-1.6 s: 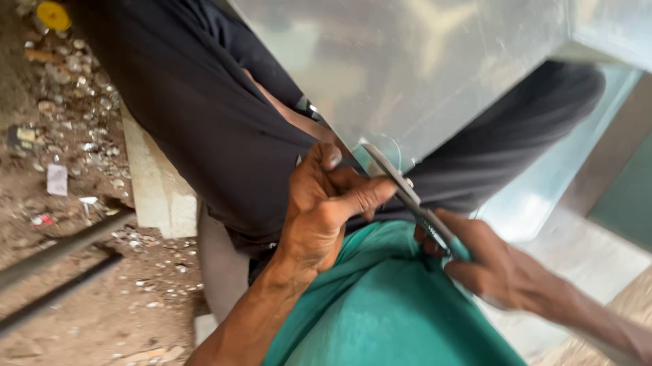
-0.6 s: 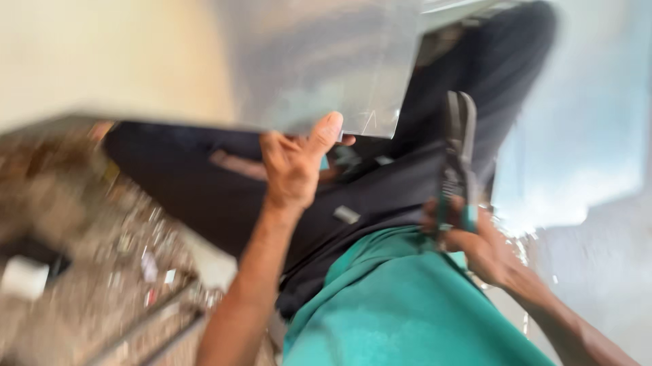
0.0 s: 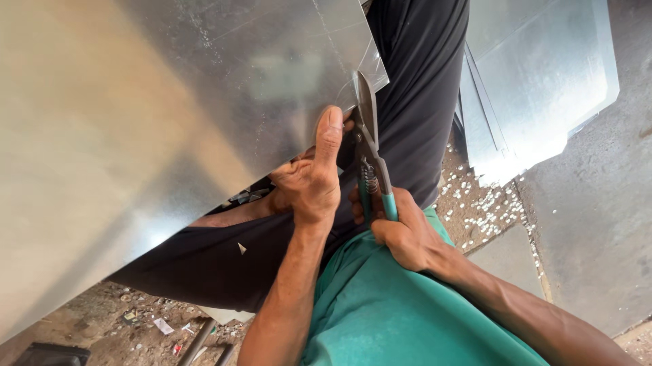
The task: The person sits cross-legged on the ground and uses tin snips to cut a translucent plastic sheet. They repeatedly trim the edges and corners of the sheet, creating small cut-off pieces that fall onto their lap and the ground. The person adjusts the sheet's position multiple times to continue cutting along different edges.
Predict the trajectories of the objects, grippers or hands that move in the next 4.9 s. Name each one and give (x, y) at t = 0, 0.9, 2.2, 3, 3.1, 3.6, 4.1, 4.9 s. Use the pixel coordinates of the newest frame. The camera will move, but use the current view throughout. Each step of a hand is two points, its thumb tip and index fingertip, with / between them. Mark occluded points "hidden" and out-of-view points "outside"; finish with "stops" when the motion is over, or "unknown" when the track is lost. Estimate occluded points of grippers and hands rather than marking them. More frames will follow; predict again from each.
green-handled tin snips: (372, 153) (367, 168) (367, 179) (345, 165) (354, 160) (355, 172) (355, 174) (310, 200)
shiny rectangular sheet: (153, 112) (117, 112) outside outside outside outside hidden hidden
left hand: (334, 119)/(333, 116) (308, 115)/(296, 115) (224, 222)/(228, 209) (219, 229)/(217, 226) (236, 229)/(223, 206) (23, 189)/(33, 109) outside (159, 237)/(157, 212)
right hand: (381, 231)/(354, 205) (389, 239)/(362, 197) (425, 210)/(396, 187) (391, 189)/(389, 182) (382, 181)/(381, 176) (376, 168)/(373, 164) (404, 168)/(399, 165) (370, 251)/(337, 240)

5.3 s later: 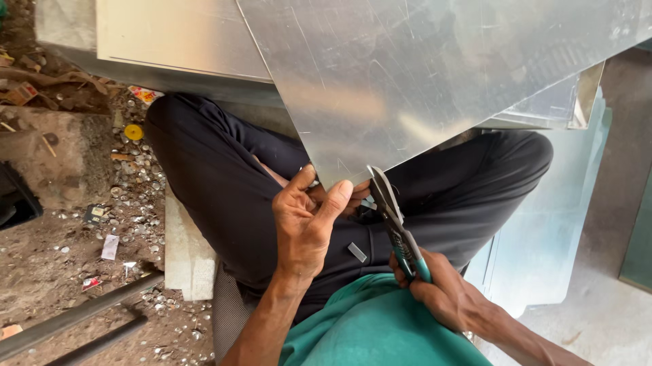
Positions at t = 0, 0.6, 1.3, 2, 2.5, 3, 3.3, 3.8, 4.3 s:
green-handled tin snips: (397, 226) (418, 245) (435, 236) (432, 224) (422, 245) (427, 232) (433, 230) (403, 219) (406, 238)
shiny rectangular sheet: (418, 66) (342, 54) (313, 106) (313, 103) (290, 100) (342, 104) (353, 106) (355, 110) (345, 120)
left hand: (347, 182)/(349, 174) (314, 179)/(329, 190) (414, 194)/(411, 184) (423, 198)/(424, 190) (355, 196)/(320, 219) (363, 225)/(359, 210) (361, 242)/(334, 205) (327, 215)/(312, 180) (347, 200)/(335, 175)
right hand: (422, 295)/(401, 278) (437, 302)/(410, 268) (433, 294)/(411, 249) (429, 277)/(417, 262) (444, 293)/(439, 291) (470, 288)/(424, 246) (476, 292)/(429, 251) (438, 249)/(416, 245) (436, 296)/(398, 253)

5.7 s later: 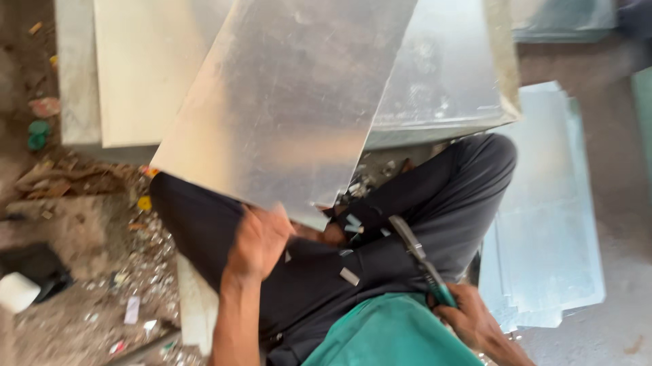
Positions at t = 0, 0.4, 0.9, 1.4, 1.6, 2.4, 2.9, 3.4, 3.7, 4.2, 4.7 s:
green-handled tin snips: (423, 262) (430, 229) (422, 234) (418, 246) (419, 245) (363, 255) (410, 266) (421, 259) (400, 254) (363, 230) (382, 241)
shiny rectangular sheet: (295, 86) (313, 129) (307, 145) (307, 156) (306, 159) (354, 149) (335, 84) (341, 99) (304, 129) (271, 149) (282, 128)
left hand: (257, 208)/(283, 224) (383, 192)/(401, 188) (381, 193)/(397, 189) (383, 195)/(387, 188) (381, 197)/(385, 191) (304, 223)/(281, 223) (294, 129)/(292, 178) (298, 228)/(302, 230) (253, 230)/(251, 223) (256, 251)/(235, 260) (222, 216)/(226, 222)
right hand: (437, 309)/(436, 312) (430, 290)/(411, 262) (434, 285)/(416, 270) (427, 300)/(411, 281) (429, 296)/(417, 286) (400, 300)/(381, 289) (430, 305)/(427, 304) (437, 297)/(429, 290) (434, 283)/(416, 278) (406, 248)/(385, 243) (426, 244)/(409, 241)

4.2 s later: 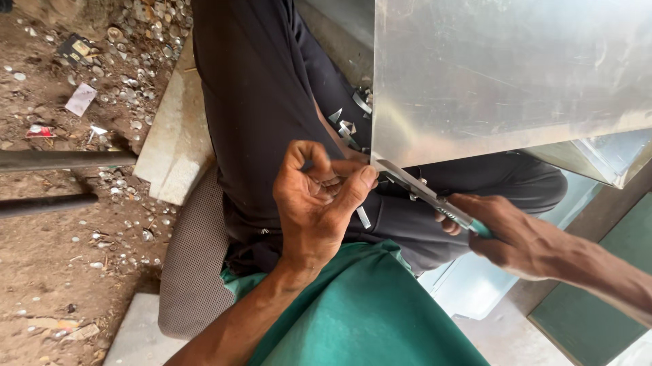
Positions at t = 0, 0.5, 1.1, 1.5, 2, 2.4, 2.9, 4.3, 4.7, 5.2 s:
green-handled tin snips: (433, 199) (425, 214) (424, 235) (430, 206) (422, 207) (467, 225) (455, 223) (421, 200) (407, 221) (413, 224)
shiny rectangular sheet: (509, 66) (537, 46) (504, 25) (533, 76) (514, 105) (452, 50) (451, 72) (465, 78) (457, 68) (435, 30)
left hand: (368, 171)/(330, 165) (362, 105)/(356, 114) (459, 129)/(469, 138) (429, 136)/(432, 134) (439, 54)/(395, 104) (493, 150)/(491, 154) (493, 166)/(495, 164) (422, 143)/(426, 125) (419, 137)/(404, 126) (385, 142)/(385, 130)
right hand: (478, 245)/(447, 224) (469, 241)/(451, 228) (424, 272)/(414, 274) (441, 274)/(418, 238) (449, 255)/(434, 253) (445, 281)/(430, 248) (439, 270)/(430, 263) (438, 252)/(425, 238) (414, 268)/(410, 273) (406, 266)/(399, 268)

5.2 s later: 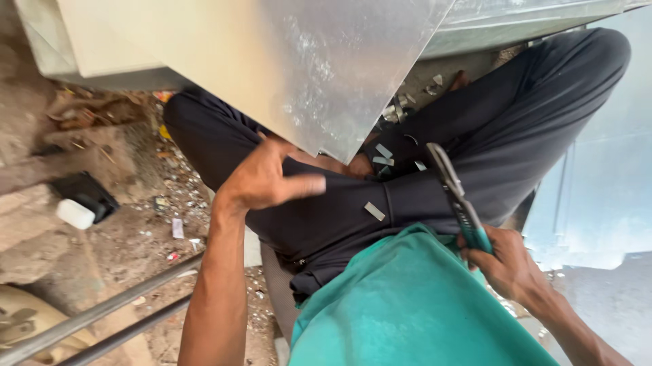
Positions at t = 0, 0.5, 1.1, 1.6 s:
green-handled tin snips: (458, 199) (494, 188) (492, 191) (468, 210)
shiny rectangular sheet: (295, 56) (363, 28) (386, 14) outside
left hand: (318, 165)/(318, 153) (497, 124)/(501, 116) (494, 134)/(496, 127) (518, 105)/(504, 114)
right hand: (468, 249)/(465, 252) (471, 254)/(456, 215) (482, 245)/(471, 235) (471, 237)/(469, 226)

